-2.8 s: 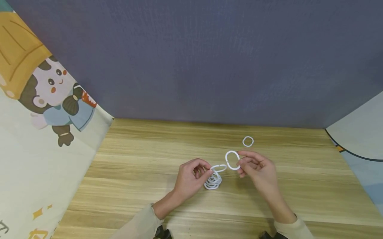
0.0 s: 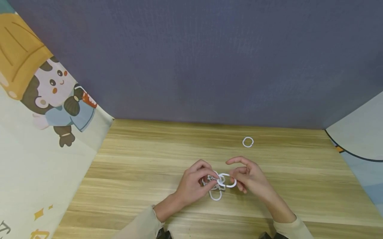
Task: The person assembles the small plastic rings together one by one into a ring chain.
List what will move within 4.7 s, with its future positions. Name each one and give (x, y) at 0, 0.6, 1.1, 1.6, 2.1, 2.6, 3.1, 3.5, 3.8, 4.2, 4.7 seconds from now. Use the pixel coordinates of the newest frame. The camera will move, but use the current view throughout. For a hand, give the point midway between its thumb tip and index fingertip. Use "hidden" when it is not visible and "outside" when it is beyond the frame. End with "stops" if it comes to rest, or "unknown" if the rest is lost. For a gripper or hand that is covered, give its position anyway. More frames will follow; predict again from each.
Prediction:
white plastic ring chain: (217, 185) (218, 178) stops
white plastic C-ring: (227, 181) (226, 170) (223, 166) stops
left hand: (219, 182) (220, 174) (218, 171) stops
right hand: (231, 169) (233, 160) (245, 151) (250, 149) (251, 143) (247, 143) (247, 144) (245, 150) (246, 152) (251, 149) (259, 150)

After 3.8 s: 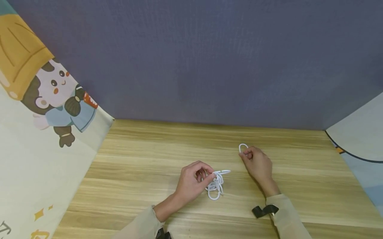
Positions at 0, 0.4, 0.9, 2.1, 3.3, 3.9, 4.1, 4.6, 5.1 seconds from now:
white plastic ring chain: (215, 184) (215, 184) (215, 183) (213, 183) (214, 183) (214, 182) (214, 183) (220, 182) (227, 179)
white plastic C-ring: (221, 172) (221, 172) (221, 171) (218, 169) (218, 169) (219, 167) (219, 170) (234, 171) (243, 167)
white plastic C-ring: (244, 149) (249, 148) (251, 149) (235, 157) (225, 165) (233, 164) (233, 167) (242, 164) (254, 161)
left hand: (216, 176) (216, 176) (216, 174) (213, 174) (213, 173) (214, 172) (214, 174) (205, 169) (210, 177)
right hand: (246, 155) (251, 152) (259, 154) (246, 165) (237, 172) (242, 161) (242, 162) (252, 159) (264, 155)

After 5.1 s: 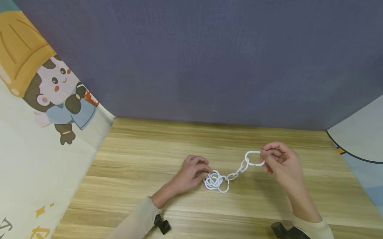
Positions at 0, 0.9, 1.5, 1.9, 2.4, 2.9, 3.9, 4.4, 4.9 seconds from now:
white plastic ring chain: (227, 177) (227, 161) (229, 171) (231, 172) (230, 175) (230, 172) (224, 151) (216, 151) (211, 148)
white plastic C-ring: (244, 165) (257, 157) (255, 160) (255, 160) (256, 163) (263, 158) (271, 150) (256, 154) (249, 150)
white plastic C-ring: (255, 158) (272, 153) (269, 155) (268, 155) (269, 157) (277, 153) (288, 149) (270, 154) (260, 150)
left hand: (211, 175) (195, 167) (199, 163) (205, 164) (200, 173) (192, 162) (159, 141) (156, 141) (156, 144)
right hand: (265, 153) (283, 148) (281, 150) (280, 150) (281, 152) (288, 148) (300, 146) (278, 151) (269, 150)

